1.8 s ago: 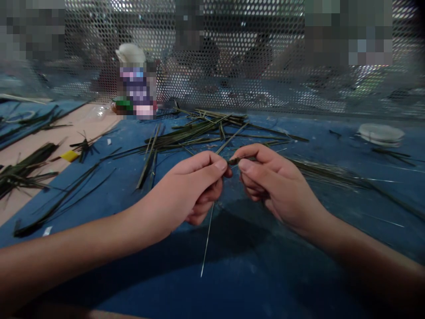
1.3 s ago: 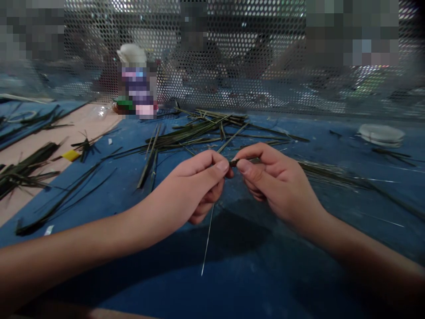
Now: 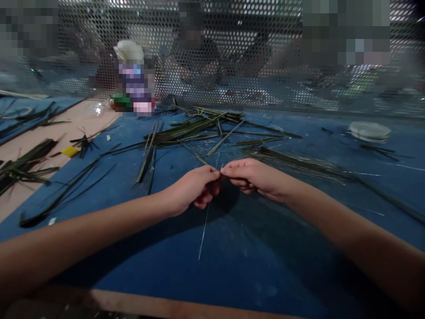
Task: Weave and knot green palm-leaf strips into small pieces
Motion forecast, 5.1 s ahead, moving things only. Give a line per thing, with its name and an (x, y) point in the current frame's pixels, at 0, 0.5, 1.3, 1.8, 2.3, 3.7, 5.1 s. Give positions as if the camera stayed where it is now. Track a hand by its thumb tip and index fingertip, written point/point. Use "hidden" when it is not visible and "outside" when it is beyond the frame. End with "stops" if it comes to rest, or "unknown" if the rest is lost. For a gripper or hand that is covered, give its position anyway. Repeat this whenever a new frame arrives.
green palm-leaf strip knotted on thin wire: (220, 173) (219, 175) (219, 172) (219, 169) (225, 181) (208, 165) (226, 176)
left hand: (223, 172)/(220, 182) (221, 167)/(215, 177) (211, 169)/(211, 177) (216, 168)/(212, 175) (222, 185)/(219, 188) (206, 162)/(197, 172) (221, 189)/(222, 191)
right hand: (222, 175)/(227, 181) (217, 179)/(223, 185) (228, 174)/(229, 181) (222, 171)/(218, 175) (220, 173)/(229, 182) (218, 188)/(228, 196) (225, 169)/(227, 184)

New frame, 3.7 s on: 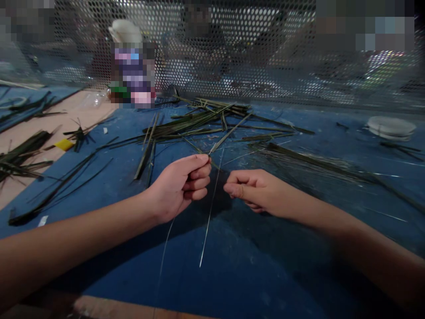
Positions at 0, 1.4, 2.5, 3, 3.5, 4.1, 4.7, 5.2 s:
green palm-leaf strip knotted on thin wire: (212, 162) (232, 176) (227, 180) (215, 166) (212, 161) (230, 172) (229, 173) (226, 176)
left hand: (210, 159)/(199, 170) (227, 190)/(227, 193) (225, 182)/(220, 193) (211, 163)/(211, 172) (209, 158)/(209, 169) (228, 186)/(230, 190) (226, 176)/(226, 185) (225, 178)/(222, 191)
right hand: (223, 189)/(234, 198) (231, 167)/(233, 185) (226, 176)/(229, 184) (219, 193)/(226, 198) (230, 186)/(233, 192) (233, 171)/(242, 184) (233, 169)/(233, 174) (227, 173)/(227, 180)

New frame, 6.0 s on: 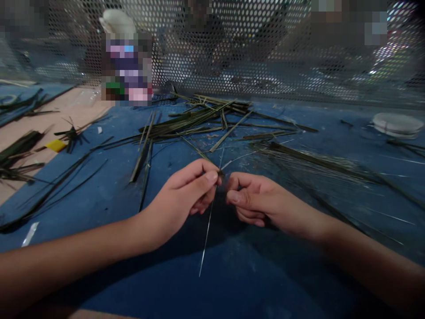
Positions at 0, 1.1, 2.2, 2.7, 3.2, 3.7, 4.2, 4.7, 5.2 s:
green palm-leaf strip knotted on thin wire: (220, 175) (225, 169) (227, 174) (225, 175) (224, 177) (229, 184) (226, 180) (216, 171) (228, 182)
left hand: (218, 176)/(217, 188) (221, 173)/(224, 185) (224, 178)/(222, 192) (221, 178)/(219, 191) (223, 182)/(218, 194) (228, 190)/(225, 200) (223, 179)/(222, 188) (210, 172)/(215, 180) (228, 181)/(224, 198)
right hand: (226, 194)/(238, 200) (230, 176)/(233, 186) (238, 174)/(234, 175) (232, 174)/(229, 176) (226, 184)/(222, 185) (233, 181)/(232, 190) (230, 186)/(235, 198) (231, 195)/(243, 204) (232, 179)/(231, 184)

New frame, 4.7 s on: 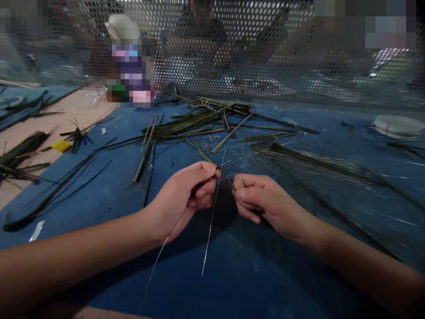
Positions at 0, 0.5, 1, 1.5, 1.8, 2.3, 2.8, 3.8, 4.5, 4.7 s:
green palm-leaf strip knotted on thin wire: (220, 171) (232, 182) (234, 181) (231, 182) (229, 183) (227, 177) (229, 178) (233, 179) stops
left hand: (214, 172)/(219, 180) (231, 181)/(227, 198) (232, 189)/(229, 198) (229, 186)/(226, 192) (232, 187)/(228, 192) (224, 174)/(223, 186) (223, 174)/(225, 185) (231, 188)/(230, 194) (232, 187)/(226, 204) (232, 188)/(223, 202)
right hand: (234, 194)/(246, 204) (235, 179)/(234, 184) (240, 176)/(242, 180) (234, 183)/(239, 188) (232, 182)/(236, 186) (236, 179)/(233, 180) (241, 181)/(240, 183) (234, 177)/(234, 183) (238, 176)/(234, 180) (236, 176)/(233, 178)

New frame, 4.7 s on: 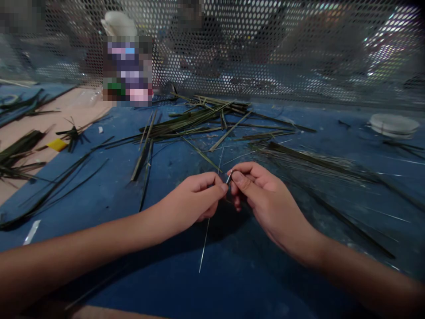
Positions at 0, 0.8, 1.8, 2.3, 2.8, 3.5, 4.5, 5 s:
green palm-leaf strip knotted on thin wire: (229, 179) (226, 180) (229, 175) (219, 171) (231, 176) (228, 176) (231, 181) (223, 181)
left hand: (229, 186)/(220, 199) (223, 177)/(216, 188) (227, 181)/(224, 192) (215, 179)/(210, 191) (224, 186)/(222, 199) (222, 185)/(222, 196) (232, 181)/(223, 191) (223, 173)/(218, 186)
right hand: (232, 174)/(229, 176) (226, 185)/(219, 166) (237, 170)/(235, 175) (222, 186)/(218, 178) (225, 181)/(225, 182) (239, 166)/(235, 169) (230, 184)/(227, 186) (228, 188)/(227, 192)

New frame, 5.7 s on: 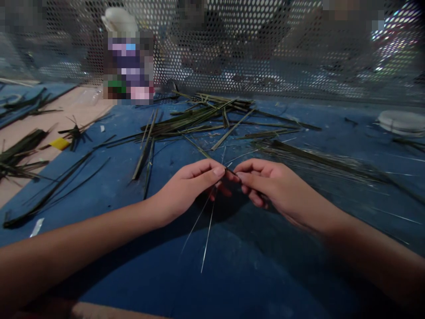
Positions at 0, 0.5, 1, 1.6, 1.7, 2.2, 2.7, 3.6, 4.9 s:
green palm-leaf strip knotted on thin wire: (230, 172) (232, 179) (232, 185) (229, 181) (229, 181) (228, 181) (229, 182) (229, 183) (229, 171)
left hand: (227, 168)/(231, 179) (227, 187)/(230, 185) (217, 200)/(221, 201) (222, 191)/(221, 189) (222, 190)/(220, 187) (226, 189)/(220, 193) (223, 190)/(221, 190) (228, 182)/(224, 188) (221, 168)/(221, 179)
right hand: (236, 174)/(231, 177) (232, 181)/(234, 189) (230, 184)/(233, 193) (231, 179)/(229, 184) (232, 179)/(229, 183) (229, 183)/(227, 187) (231, 181)/(233, 185) (228, 190)/(231, 191) (240, 172)/(241, 180)

